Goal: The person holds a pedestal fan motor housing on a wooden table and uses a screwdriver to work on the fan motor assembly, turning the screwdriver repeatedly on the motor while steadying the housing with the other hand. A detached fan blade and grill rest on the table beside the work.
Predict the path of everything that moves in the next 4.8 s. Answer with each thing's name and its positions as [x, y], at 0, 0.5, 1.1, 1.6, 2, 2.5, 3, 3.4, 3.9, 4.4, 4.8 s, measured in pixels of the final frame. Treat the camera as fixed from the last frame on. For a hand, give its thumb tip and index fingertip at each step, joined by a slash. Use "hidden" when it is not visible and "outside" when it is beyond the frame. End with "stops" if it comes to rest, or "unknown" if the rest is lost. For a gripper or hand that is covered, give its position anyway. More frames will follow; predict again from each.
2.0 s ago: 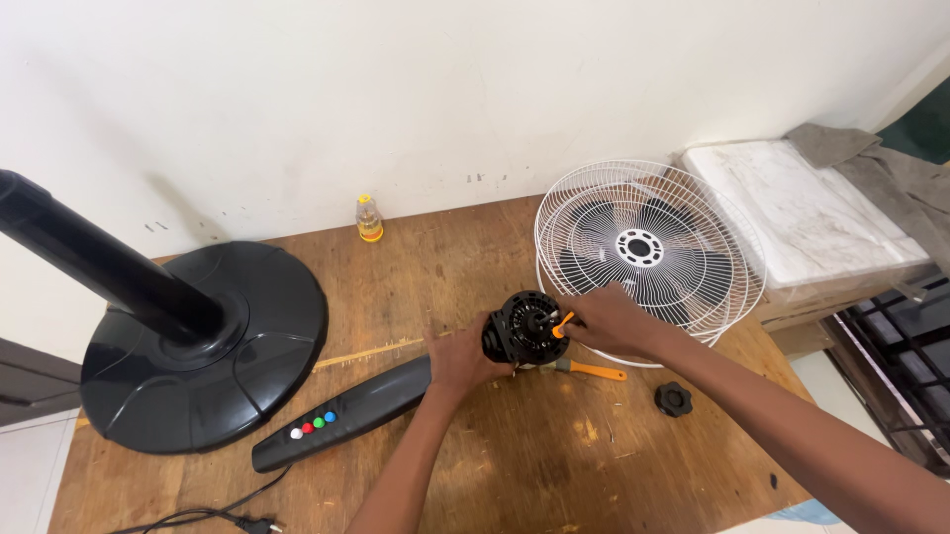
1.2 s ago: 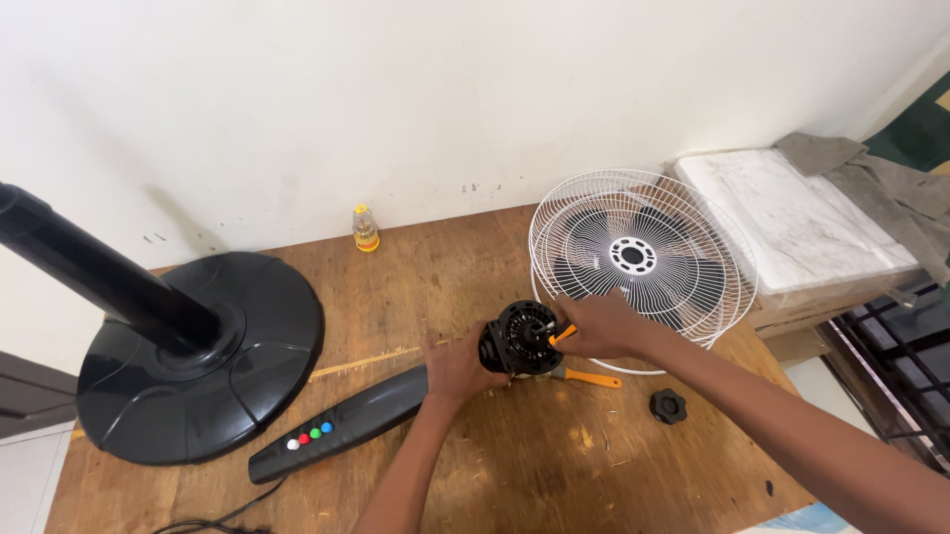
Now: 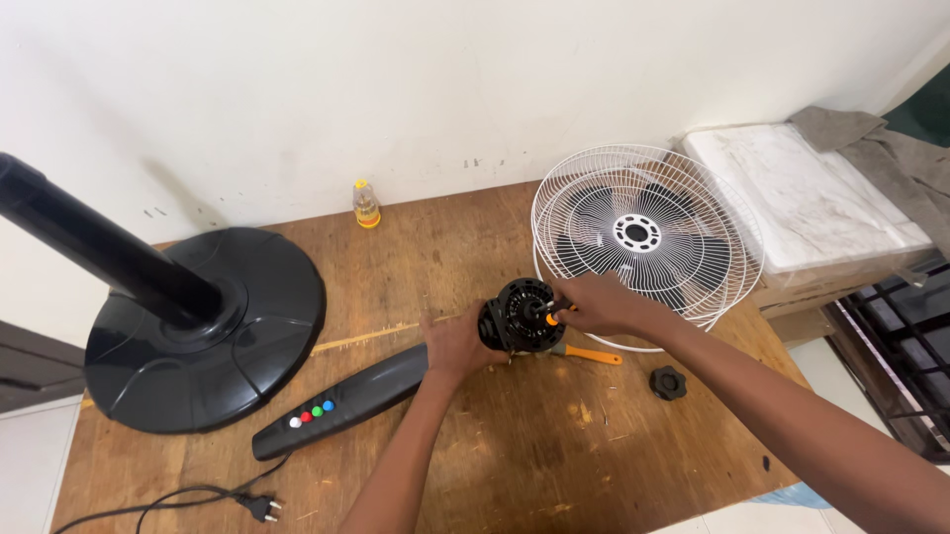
right hand: [556, 319]/[564, 307] [564, 322]/[570, 306] [564, 323]/[577, 300] [556, 319]/[564, 311] [564, 315]/[563, 305] [556, 309]/[571, 298] [550, 308]/[562, 295] [565, 314]/[565, 300] [571, 314]/[572, 295] [565, 306]/[584, 297] [552, 311]/[557, 295]

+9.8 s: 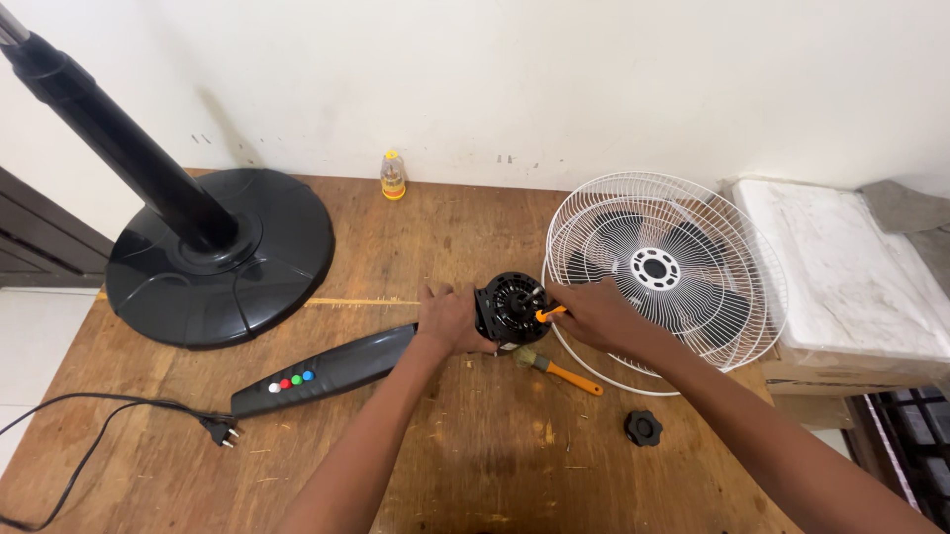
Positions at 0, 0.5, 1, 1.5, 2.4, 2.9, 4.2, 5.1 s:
black fan motor housing with control column: [511, 309] [511, 310] [510, 312] [510, 314] [510, 314] [511, 309] [502, 310] [491, 317]
orange and black screwdriver: [551, 313] [545, 315] [547, 315] [540, 318] [540, 315] [540, 314] [603, 393] [567, 394]
left hand: [495, 350]/[467, 301] [498, 352]/[468, 301] [496, 354]/[469, 301] [497, 357]/[469, 307] [501, 355]/[474, 303] [496, 352]/[469, 285] [483, 357]/[460, 307] [476, 362]/[452, 302]
right hand: [549, 318]/[553, 304] [545, 321]/[542, 303] [545, 326]/[555, 312] [530, 319]/[548, 313] [517, 308]/[537, 307] [551, 318]/[543, 315] [580, 364]/[590, 365] [556, 412]/[553, 407]

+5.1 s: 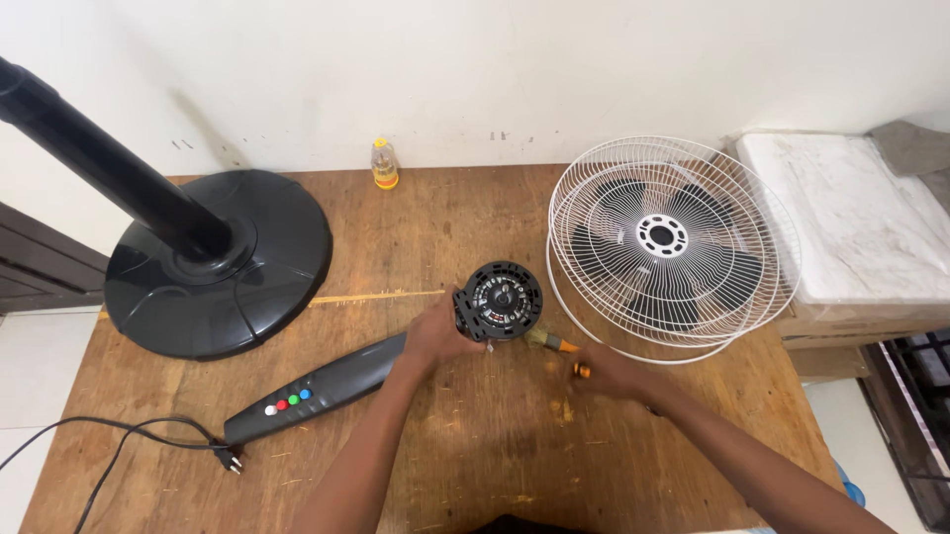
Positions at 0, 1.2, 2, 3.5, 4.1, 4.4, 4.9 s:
black fan motor housing with control column: [499, 301] [501, 318] [501, 317] [505, 320] [503, 308] [510, 302] [521, 298]
orange and black screwdriver: [582, 371] [497, 280] [493, 288] [489, 297] [494, 243] [499, 234] [515, 272]
left hand: [488, 348]/[457, 289] [486, 359]/[460, 292] [487, 357]/[467, 291] [489, 353]/[470, 289] [488, 354]/[463, 282] [494, 348]/[474, 282] [505, 339]/[487, 276]
right hand: [572, 390]/[569, 385] [480, 299]/[482, 291] [488, 313]/[488, 307] [494, 321]/[489, 314] [476, 259]/[478, 251] [493, 229]/[491, 213] [512, 281]/[508, 266]

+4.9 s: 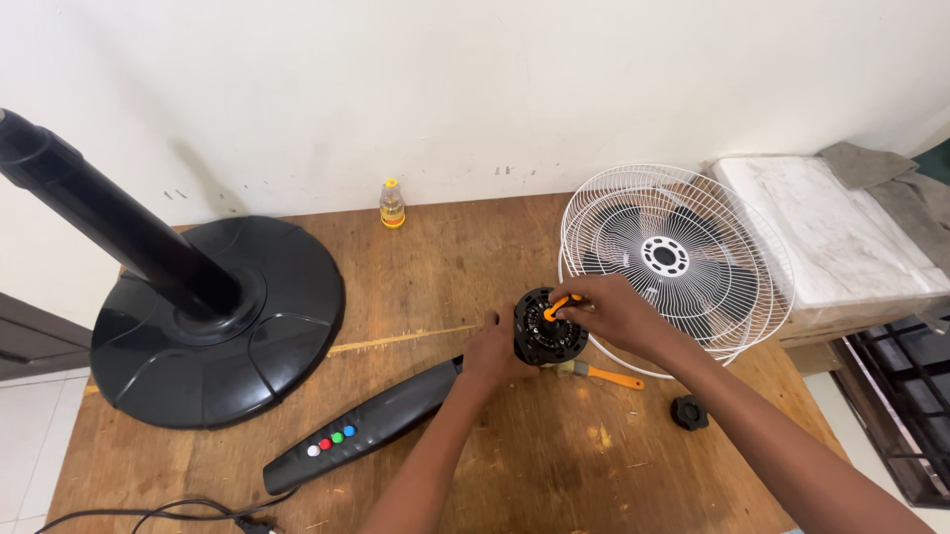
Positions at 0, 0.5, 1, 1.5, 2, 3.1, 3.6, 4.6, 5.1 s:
orange and black screwdriver: [560, 306] [555, 307] [558, 305] [556, 304] [557, 311] [575, 317] [576, 325] stops
right hand: [558, 315]/[551, 300] [554, 317]/[549, 300] [559, 310]/[553, 297] [559, 307]/[554, 295] [562, 321]/[554, 307] [581, 323]/[576, 298] [581, 335]/[576, 307] [584, 324]/[583, 300] [588, 335]/[584, 305]

